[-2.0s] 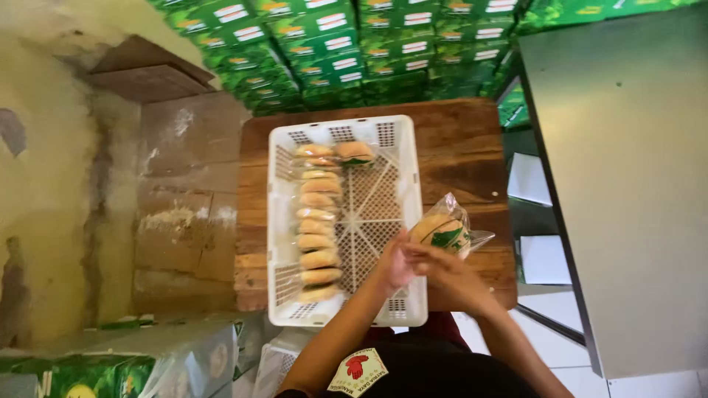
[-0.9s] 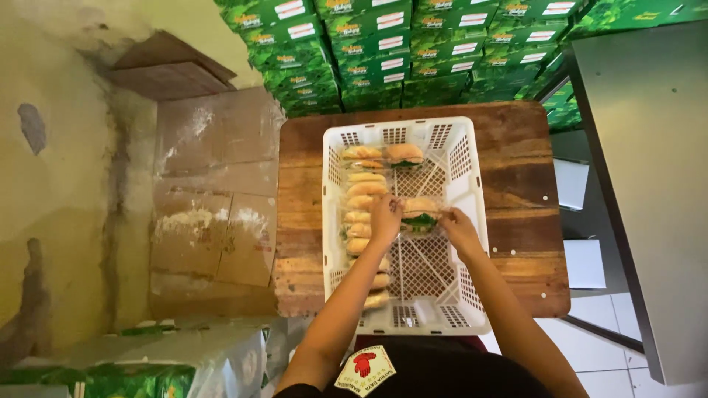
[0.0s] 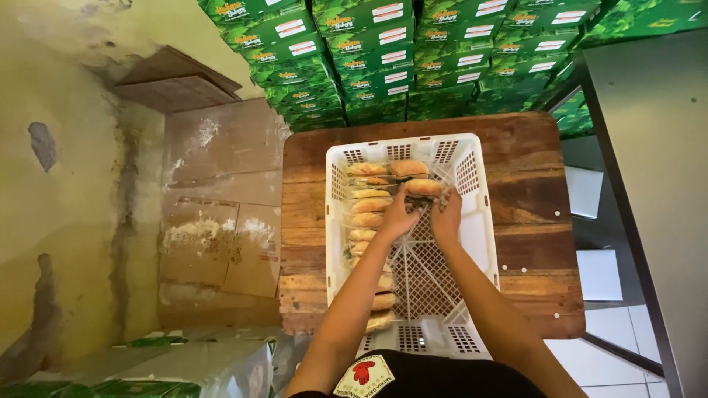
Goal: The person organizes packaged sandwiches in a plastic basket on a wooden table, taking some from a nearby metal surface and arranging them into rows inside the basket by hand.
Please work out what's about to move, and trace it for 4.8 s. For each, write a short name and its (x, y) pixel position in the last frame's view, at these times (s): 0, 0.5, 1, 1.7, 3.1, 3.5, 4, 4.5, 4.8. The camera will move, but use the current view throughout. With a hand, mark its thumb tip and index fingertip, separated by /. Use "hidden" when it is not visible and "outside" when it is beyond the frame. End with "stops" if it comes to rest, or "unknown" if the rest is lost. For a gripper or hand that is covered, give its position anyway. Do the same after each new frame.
white plastic basket: (409, 245) (409, 245) (409, 245) (409, 245) (409, 245) (394, 253) stops
wrapped sandwich bun: (425, 190) (413, 186) (406, 186) (409, 188) (408, 187) (408, 187) (408, 187) (408, 182) (406, 189)
left hand: (419, 211)/(401, 186) (417, 209)/(401, 186) (417, 219)/(413, 192) (383, 222)/(369, 200) (376, 256)/(366, 232) (335, 271)/(315, 244) (334, 274)/(316, 246) stops
right hand: (436, 201)/(451, 189) (423, 198)/(431, 182) (417, 202)/(423, 183) (415, 210)/(429, 185) (391, 235)/(405, 217) (380, 245)/(377, 250) (374, 206)/(384, 202) (426, 184)/(445, 174) (420, 202)/(434, 185)

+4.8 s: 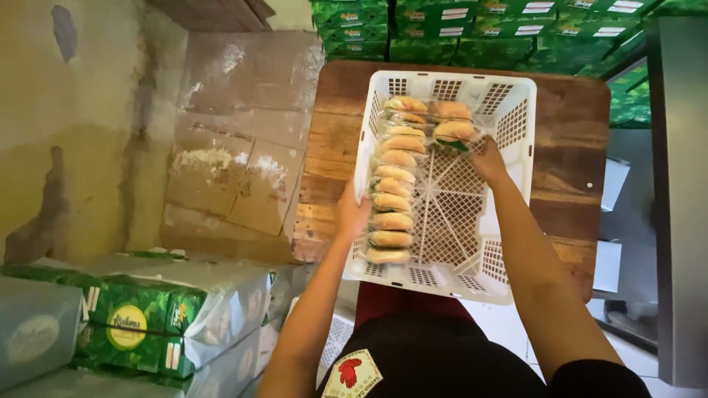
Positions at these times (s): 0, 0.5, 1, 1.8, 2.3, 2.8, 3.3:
right hand: (464, 149)/(480, 138) (458, 149)/(476, 132) (458, 134)/(473, 122) (461, 131)/(468, 134) (479, 133)/(477, 132) (464, 119)/(469, 117) (468, 131)/(474, 139)

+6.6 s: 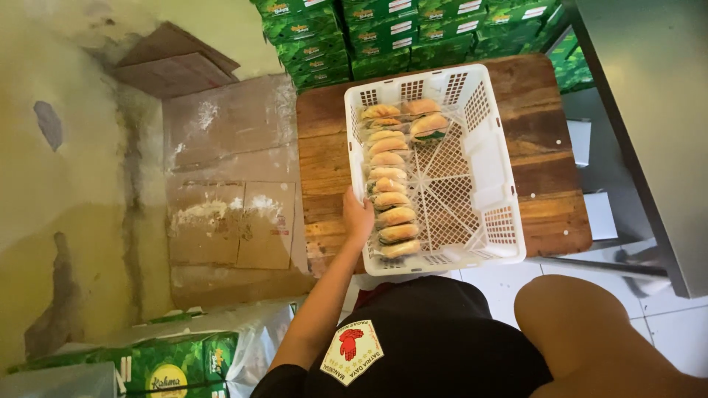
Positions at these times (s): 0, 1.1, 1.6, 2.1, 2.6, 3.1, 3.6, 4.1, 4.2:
white plastic basket: (431, 171) (431, 174) (432, 177) (424, 175) (459, 157) stops
wrapped sandwich bun: hidden outside outside outside outside outside (675, 150) (583, 149) (571, 152)
left hand: (366, 200)/(353, 187) (367, 200)/(353, 186) (368, 205)/(354, 191) (355, 202)/(346, 194) (416, 172)/(411, 157) (646, 179)/(653, 159) (656, 153)/(644, 144) (556, 153)/(512, 137) (547, 155)/(511, 141)

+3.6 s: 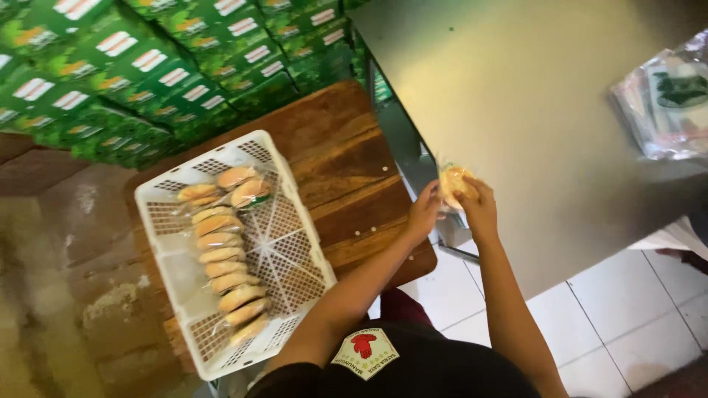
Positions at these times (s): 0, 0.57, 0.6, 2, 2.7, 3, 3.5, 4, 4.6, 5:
white plastic basket: (236, 254) (236, 254) (236, 254) (234, 256) (237, 257) (238, 260) (243, 261) (249, 262) (239, 265) (246, 261)
wrapped sandwich bun: (456, 187) (336, 234) (332, 234) (266, 206) (258, 212) stops
left hand: (440, 194)/(438, 182) (318, 239)/(294, 219) (312, 243)/(294, 224) (200, 316)/(169, 302) (192, 317)/(169, 301) (194, 315)/(171, 300) (195, 314)/(177, 303) (235, 285)/(204, 276) (331, 263)/(305, 238) (334, 257)/(314, 235)
right hand: (454, 190)/(464, 176) (353, 222)/(326, 230) (346, 228)/(323, 232) (270, 214)/(280, 194) (260, 239)/(263, 211) (301, 248)/(301, 214) (307, 252)/(313, 222) (337, 253)/(336, 245) (412, 263)/(412, 247) (398, 259)/(401, 244)

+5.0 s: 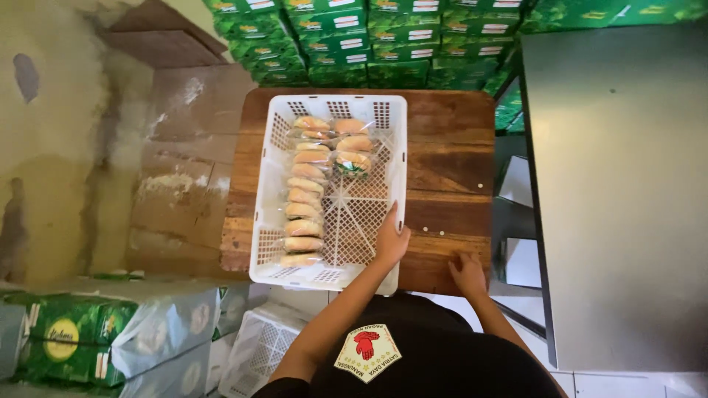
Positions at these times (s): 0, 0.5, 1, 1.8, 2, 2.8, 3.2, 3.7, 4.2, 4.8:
white plastic basket: (330, 193) (334, 192) (337, 190) (336, 187) (339, 182) (331, 183) stops
wrapped sandwich bun: hidden hidden (620, 194) (620, 194) (620, 194) (631, 201) (622, 203) (596, 197) (456, 187) (380, 207)
left hand: (406, 228)/(395, 201) (369, 210)/(356, 190) (354, 211)/(354, 192) (348, 156)/(352, 143) (348, 162)/(351, 142) (417, 205)/(416, 179) (415, 205)/(416, 182) (415, 204)/(417, 180) (400, 197)/(401, 180) (362, 210)/(360, 186)
right hand: (448, 262)/(455, 251) (390, 245)/(401, 221) (396, 249)/(405, 240) (395, 248)/(402, 238) (393, 244)/(402, 236) (636, 214)/(648, 219) (621, 195)/(655, 223) (603, 197)/(615, 200) (471, 187)/(468, 188) (394, 200)/(411, 192)

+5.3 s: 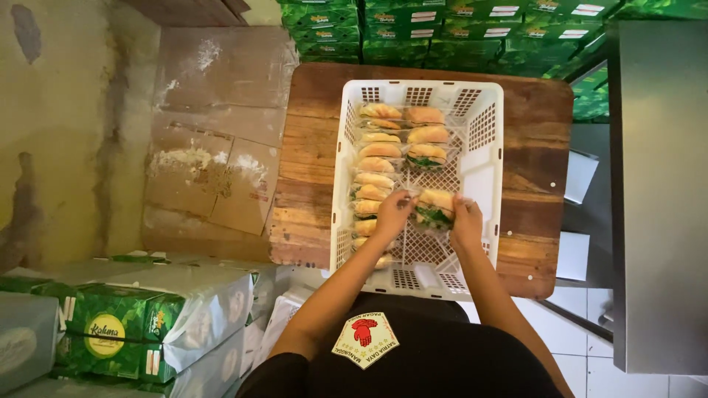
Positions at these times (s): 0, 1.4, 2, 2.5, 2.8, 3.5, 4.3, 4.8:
wrapped sandwich bun: (435, 208) (424, 167) stops
left hand: (416, 200)/(413, 195) (354, 179)/(335, 158) (341, 181)/(337, 176) (345, 179)/(336, 166) (366, 174)/(364, 150) (394, 141)/(390, 114) (367, 131)/(357, 100) (353, 132)/(333, 102)
right hand: (459, 193)/(458, 200) (431, 170)/(448, 169) (477, 199)/(484, 182) (476, 204)/(486, 182) (472, 202)/(484, 178) (416, 182)/(425, 154) (439, 152)/(458, 131) (437, 134)/(447, 130)

